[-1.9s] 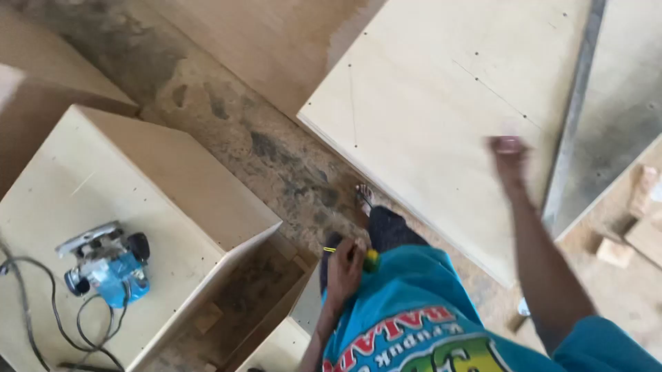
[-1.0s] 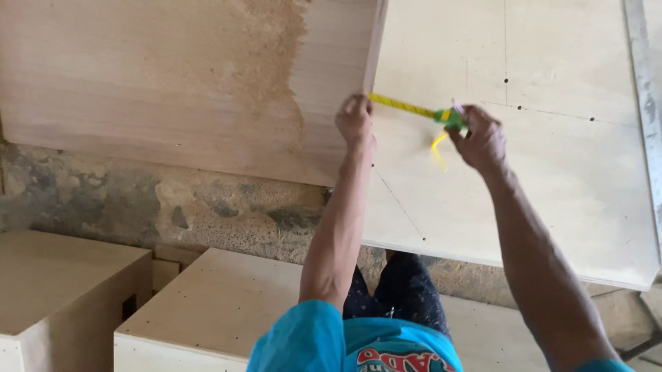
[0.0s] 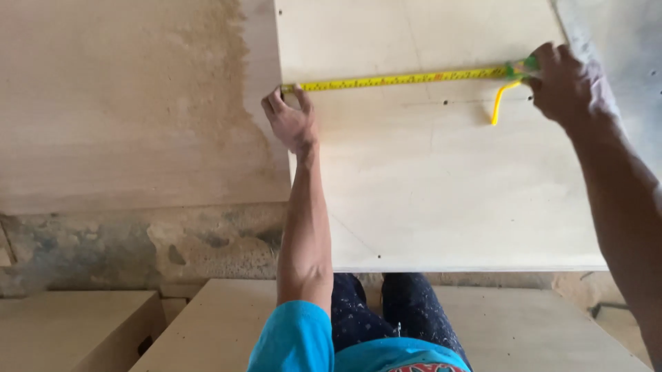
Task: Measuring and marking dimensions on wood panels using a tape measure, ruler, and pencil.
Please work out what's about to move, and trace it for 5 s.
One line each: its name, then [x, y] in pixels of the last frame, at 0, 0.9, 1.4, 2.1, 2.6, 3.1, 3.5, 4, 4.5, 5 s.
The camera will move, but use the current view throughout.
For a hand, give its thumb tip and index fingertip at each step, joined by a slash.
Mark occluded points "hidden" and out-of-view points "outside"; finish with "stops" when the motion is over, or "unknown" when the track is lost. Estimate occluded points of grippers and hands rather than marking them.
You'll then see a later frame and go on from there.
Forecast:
green tape measure with yellow blade: [445, 75] [488, 63] [544, 60] [485, 48] [436, 45] [430, 44] [432, 43] [431, 40] stops
pink pen: hidden hidden hidden [554, 51] [496, 32] [495, 35] [489, 43] [492, 41] stops
left hand: [293, 81]/[279, 83] [347, 83]/[310, 58] [355, 71]/[316, 41] [363, 69]/[325, 45] [365, 64]/[329, 38] [368, 60]/[331, 35] [367, 61]/[330, 35] [368, 59]/[330, 32] stops
right hand: [525, 76]/[543, 60] [572, 70]/[588, 56] outside [554, 57]/[534, 70] [482, 43]/[477, 28] [450, 37]/[453, 38] stops

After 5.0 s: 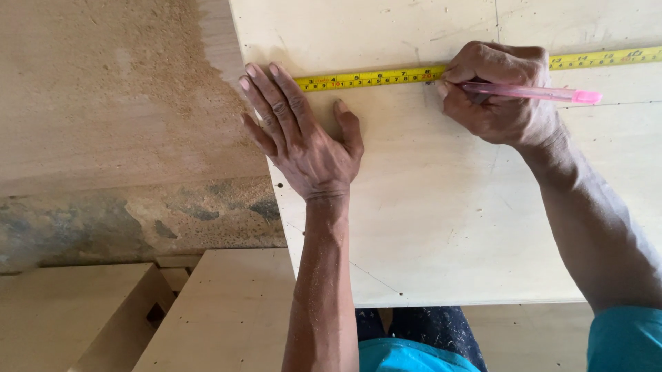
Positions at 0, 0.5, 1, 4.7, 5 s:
green tape measure with yellow blade: [424, 74] [427, 73] [428, 70] [489, 248] [555, 280]
pink pen: [522, 91] [524, 89] [560, 56] outside outside
right hand: [448, 77]/[458, 84] [449, 76]/[460, 85] [478, 64]/[482, 67] outside outside

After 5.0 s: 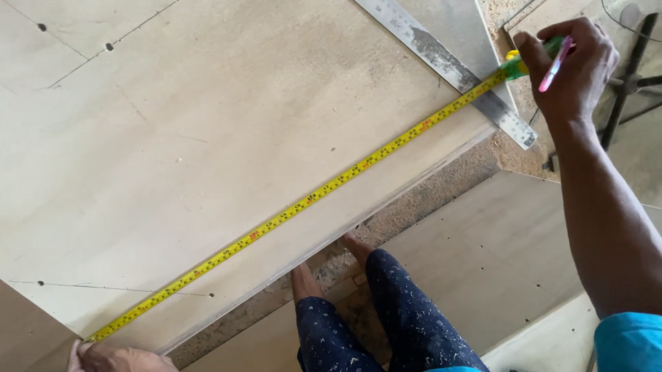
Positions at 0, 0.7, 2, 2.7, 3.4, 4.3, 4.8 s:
green tape measure with yellow blade: [326, 189] [345, 176] [371, 171] [296, 205] [227, 238] [217, 242] [218, 239]
pink pen: [555, 64] [583, 73] [436, 185] [335, 278] [278, 243] [287, 235] [281, 229]
left hand: [85, 352]/[80, 336] [100, 336]/[100, 327] [127, 327]/[128, 321] [128, 308]/[125, 308] [142, 288]/[97, 309] [142, 286]/[90, 312] [146, 282]/[91, 310]
right hand: [522, 45]/[546, 44] [547, 62]/[580, 36] [415, 154]/[409, 140] [318, 265]/[300, 236] [240, 244]/[238, 243] [248, 235]/[251, 234] [243, 234]/[245, 231]

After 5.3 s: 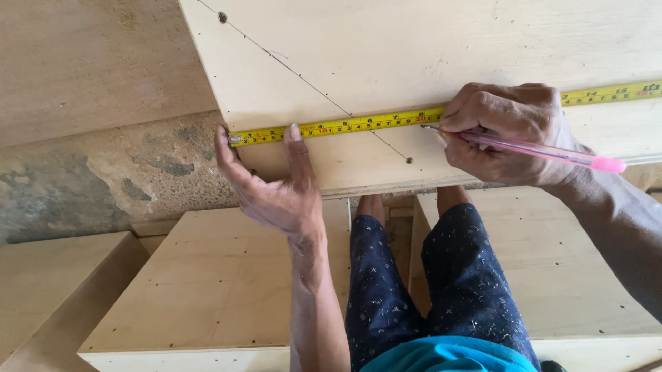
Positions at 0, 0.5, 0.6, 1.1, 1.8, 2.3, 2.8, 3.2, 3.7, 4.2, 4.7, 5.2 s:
green tape measure with yellow blade: [424, 116] [424, 114] [425, 115] [432, 111] [434, 102] [520, 101] [577, 100] outside outside outside outside outside
pink pen: [528, 148] [527, 148] [527, 149] [535, 147] [536, 134] outside outside outside outside outside [659, 56] outside
left hand: [293, 128]/[221, 130] [293, 125]/[223, 126] [292, 125]/[221, 125] [290, 121]/[228, 123] [298, 114]/[229, 114] [274, 130]/[239, 122] [234, 159]/[219, 143] outside outside unknown
right hand: [441, 132]/[458, 129] [442, 129]/[457, 129] [441, 133]/[459, 131] [446, 129]/[465, 127] [450, 118]/[469, 120] outside unknown

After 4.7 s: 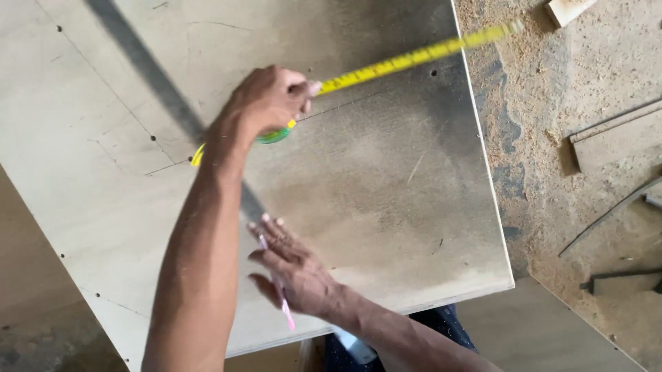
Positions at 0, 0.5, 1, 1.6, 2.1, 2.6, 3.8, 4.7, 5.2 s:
green tape measure with yellow blade: [341, 82] [330, 68] [333, 68] [296, 53] [319, 54] [324, 54] [330, 58] [324, 60] [324, 65]
pink pen: [276, 281] [514, 37] [501, 29] [487, 12] [487, 13] [488, 13] [405, 12] [360, 12] [364, 12]
long steel ruler: [212, 150] [288, 259] stops
left hand: [309, 92]/[303, 109] [271, 89]/[249, 118] [279, 91]/[250, 119] [264, 67]/[244, 91] [271, 75]/[247, 101] [272, 75]/[246, 102] [280, 83]/[248, 102] [278, 81]/[246, 99] [279, 88]/[246, 106]
right hand: [263, 271]/[264, 253] [504, 1]/[506, 10] outside/[490, 5] [532, 1]/[522, 9] unknown

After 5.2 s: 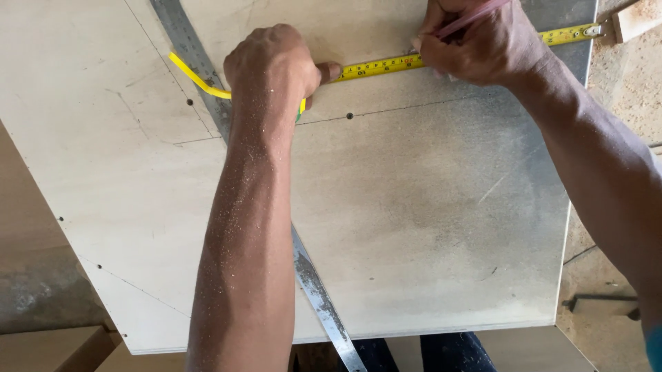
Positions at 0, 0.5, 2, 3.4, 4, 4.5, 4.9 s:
green tape measure with yellow blade: [395, 64] [395, 62] [431, 297] [435, 286] [421, 290] [417, 289] [414, 288]
pink pen: [468, 19] [463, 19] [548, 333] [552, 316] [511, 358] [482, 292] [480, 292]
left hand: [336, 76]/[293, 87] [337, 75]/[296, 93] [368, 299]/[339, 317] [373, 290]/[340, 302] [378, 290]/[343, 299] stops
right hand: [422, 34]/[433, 49] [416, 34]/[433, 51] [546, 295]/[543, 300] [555, 283]/[549, 291] [481, 328]/[485, 321] [442, 293]/[445, 294] [439, 291]/[443, 291]

